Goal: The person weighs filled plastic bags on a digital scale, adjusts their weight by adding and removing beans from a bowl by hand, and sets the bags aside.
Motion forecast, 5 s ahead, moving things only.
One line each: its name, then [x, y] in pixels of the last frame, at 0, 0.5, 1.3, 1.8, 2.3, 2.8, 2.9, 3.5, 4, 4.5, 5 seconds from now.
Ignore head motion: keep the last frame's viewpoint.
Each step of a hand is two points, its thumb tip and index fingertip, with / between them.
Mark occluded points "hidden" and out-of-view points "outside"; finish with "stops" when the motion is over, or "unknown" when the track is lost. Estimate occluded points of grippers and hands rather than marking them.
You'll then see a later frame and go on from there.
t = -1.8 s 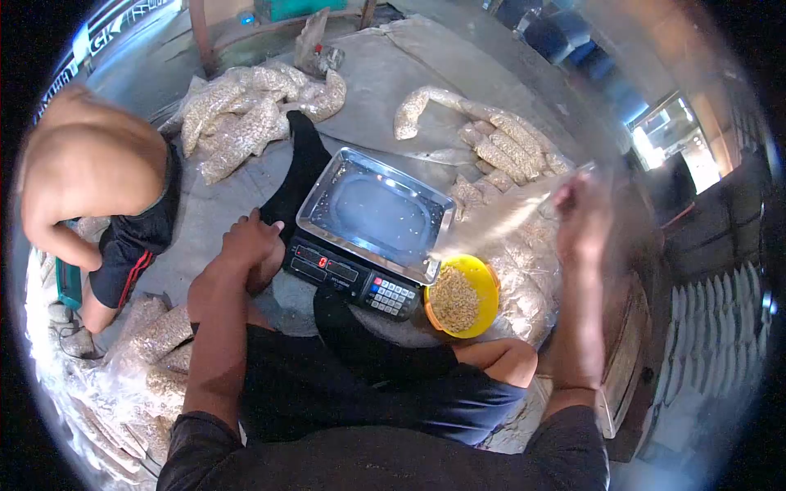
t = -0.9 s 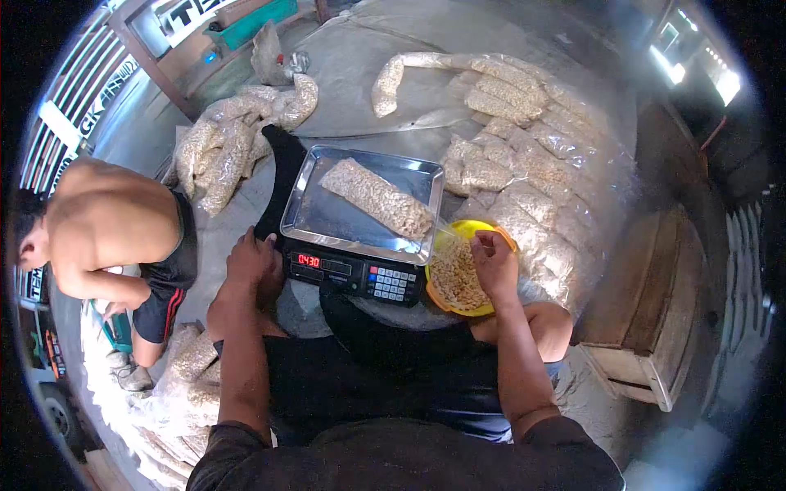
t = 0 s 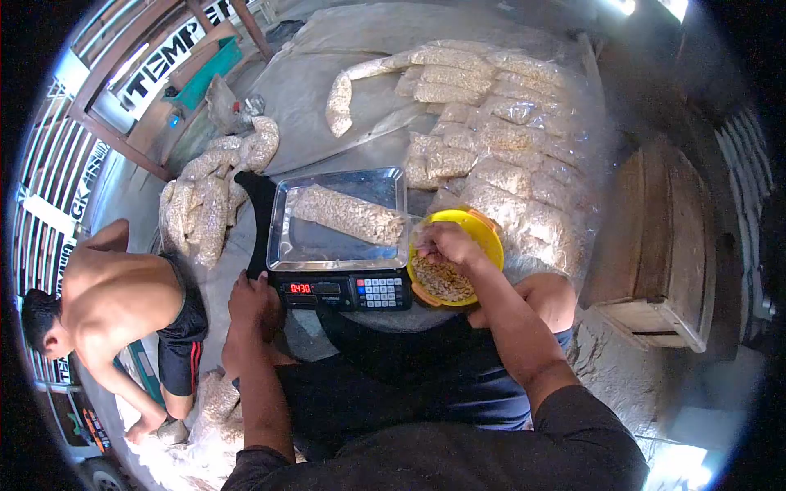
handful of beans: hidden hidden hidden hidden [451, 252] [437, 258] [433, 261] [392, 244] [402, 248] hidden hidden
left hand: [268, 273]/[245, 272] [268, 276]/[244, 272] [266, 275]/[248, 276] [343, 284]/[332, 269] [443, 291]/[430, 270] [419, 256]/[418, 248] [418, 259]/[417, 251] [387, 250]/[387, 247] [392, 256]/[391, 253] [402, 261]/[398, 253] [427, 364]/[424, 354]
right hand: [422, 236]/[420, 243] [440, 239]/[445, 233] [441, 275]/[444, 260] [441, 274]/[445, 252] [454, 243]/[453, 237] [440, 237]/[429, 240] [436, 239]/[423, 243] [400, 211]/[378, 224] [404, 218]/[392, 232] [452, 227]/[439, 234] [444, 230]/[453, 223]

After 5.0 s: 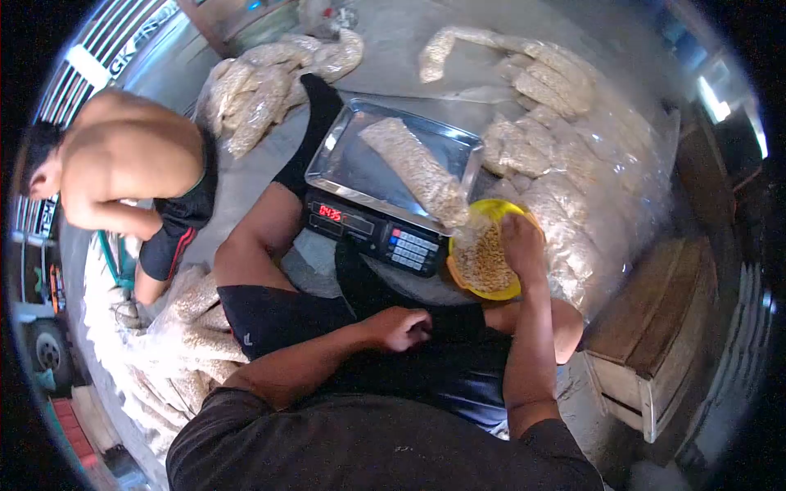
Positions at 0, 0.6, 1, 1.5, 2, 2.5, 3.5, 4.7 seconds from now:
left hand: [432, 342]/[431, 330] [436, 323]/[433, 310] [439, 316]/[435, 306] [439, 322]/[435, 307] [426, 344]/[429, 317] [417, 339]/[422, 309] [440, 310]/[435, 301] [444, 323]/[436, 311]
right hand: [503, 220]/[511, 218] [484, 254]/[486, 247] [474, 261]/[475, 251] [491, 250]/[492, 243] [522, 258]/[513, 250] [493, 219]/[476, 215] [501, 241]/[512, 228] [477, 259]/[482, 253]

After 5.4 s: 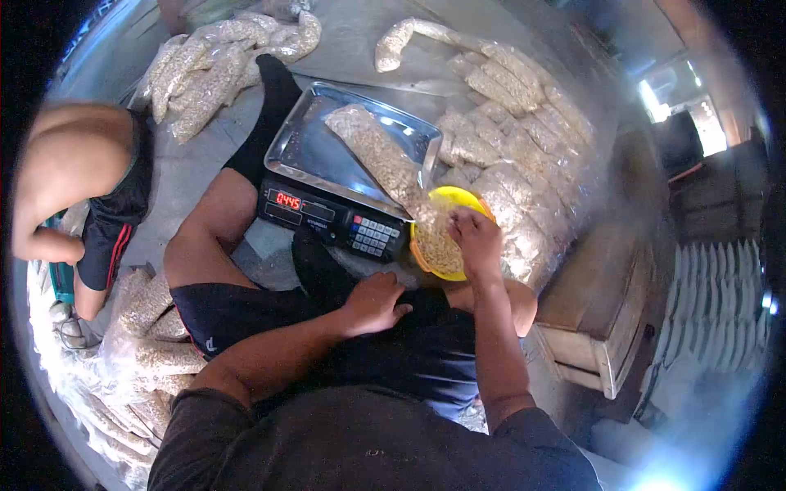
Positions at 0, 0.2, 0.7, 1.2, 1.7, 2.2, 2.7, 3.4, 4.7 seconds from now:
clear plastic bag of beans: [378, 157] [378, 157] [378, 157] [378, 157] [378, 157] [383, 164] [397, 175] [381, 162] [383, 162]
left hand: [413, 309]/[402, 289] [408, 307]/[398, 289] [415, 296]/[405, 283] [417, 293]/[402, 283] [414, 307]/[403, 292] [418, 320]/[418, 292] [491, 110]/[470, 43] [528, 441]/[592, 428] [420, 350]/[421, 330]
right hand: [462, 214]/[455, 216] [496, 218]/[487, 215] [455, 216]/[461, 212] [451, 226]/[458, 212] [445, 231]/[454, 217] [438, 235]/[447, 221] [441, 234]/[448, 222] [444, 234]/[451, 220] [471, 229]/[462, 222]

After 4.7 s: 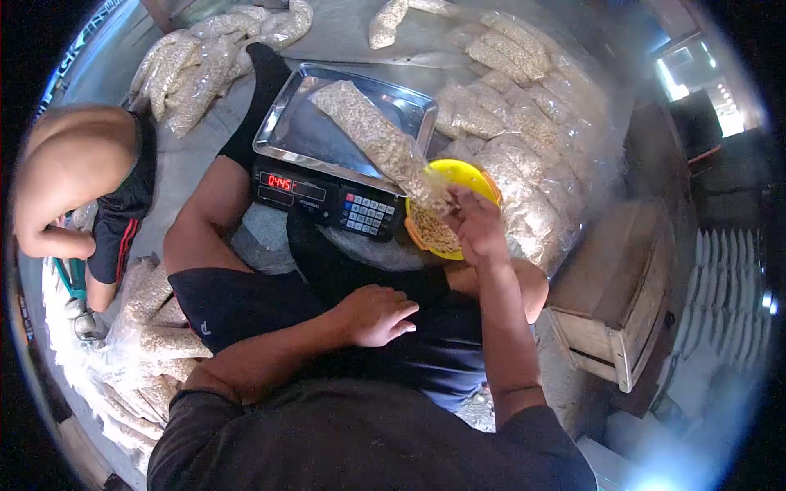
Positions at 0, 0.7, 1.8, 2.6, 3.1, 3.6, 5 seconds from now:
clear plastic bag of beans: [372, 136] [372, 137] [391, 95] [220, 189] [87, 270] [144, 274] [144, 274]
left hand: [412, 335]/[415, 313] [408, 318]/[407, 297] [368, 91]/[368, 85] [142, 298]/[124, 246] [65, 297]/[61, 290] [126, 308]/[119, 320] [275, 107]/[247, 82]
right hand: [466, 203]/[458, 195] [450, 202]/[457, 190] [437, 62]/[434, 60] [31, 258]/[36, 238] [447, 74]/[443, 61] [686, 267]/[687, 259] [626, 55]/[615, 52]

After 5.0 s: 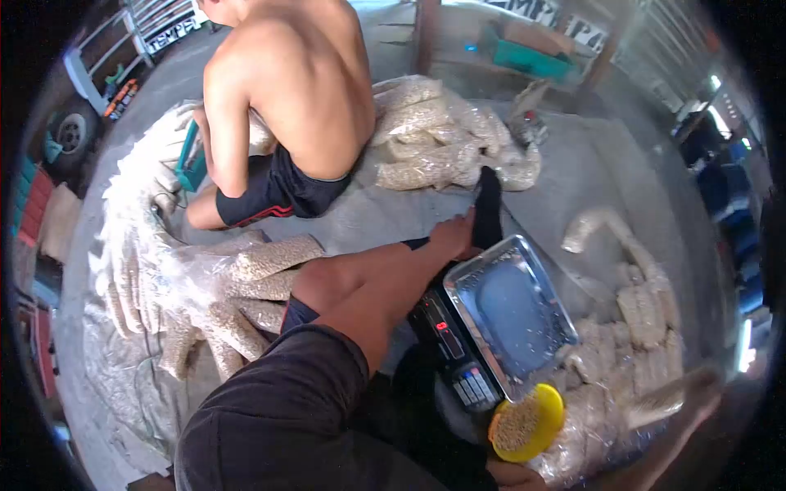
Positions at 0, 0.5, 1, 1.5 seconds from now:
clear plastic bag of beans: [657, 403] [529, 334] [512, 333] [512, 333]
left hand: [475, 251]/[470, 208] [410, 266]/[395, 247] [432, 475]/[455, 434] [437, 485]/[448, 461]
right hand: [714, 371]/[709, 365] [564, 405]/[544, 404] [548, 421]/[551, 417] [523, 425]/[536, 414]

